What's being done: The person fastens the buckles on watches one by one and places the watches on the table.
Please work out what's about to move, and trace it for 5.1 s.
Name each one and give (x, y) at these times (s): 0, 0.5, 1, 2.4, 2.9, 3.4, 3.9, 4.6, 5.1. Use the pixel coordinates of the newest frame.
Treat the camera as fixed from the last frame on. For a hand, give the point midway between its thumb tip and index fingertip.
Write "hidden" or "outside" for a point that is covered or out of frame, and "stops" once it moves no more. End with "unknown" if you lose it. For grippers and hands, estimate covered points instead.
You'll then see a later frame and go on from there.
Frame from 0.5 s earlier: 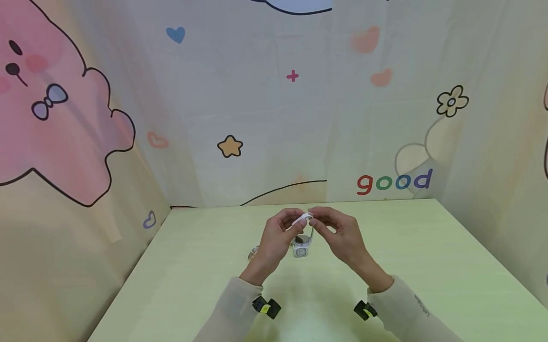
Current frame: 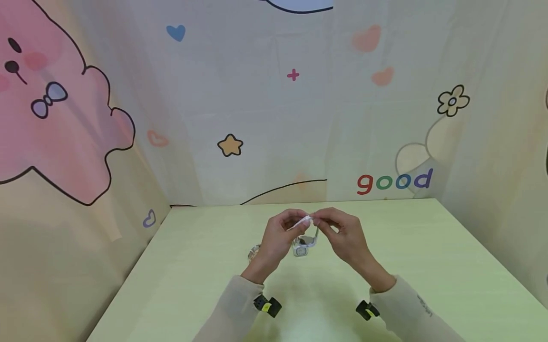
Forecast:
left hand: (310, 216) (310, 220) (306, 225) stops
right hand: (313, 217) (319, 211) (321, 209) (310, 224) stops

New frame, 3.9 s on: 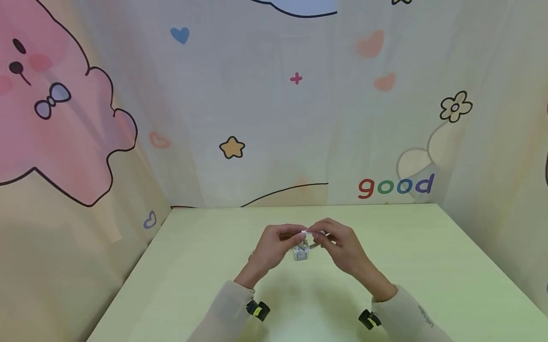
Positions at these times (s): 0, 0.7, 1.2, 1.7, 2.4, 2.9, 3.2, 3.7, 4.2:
white digital watch: (311, 239) (310, 239) (309, 245) (310, 239) (315, 244) (323, 239) (331, 236) (339, 238) (345, 241)
left hand: (307, 229) (306, 229) (309, 231) (306, 226) (309, 233) (317, 228) (324, 225) (333, 228) (337, 231)
right hand: (310, 230) (312, 228) (313, 231) (315, 226) (321, 231) (328, 225) (335, 222) (343, 223) (347, 226)

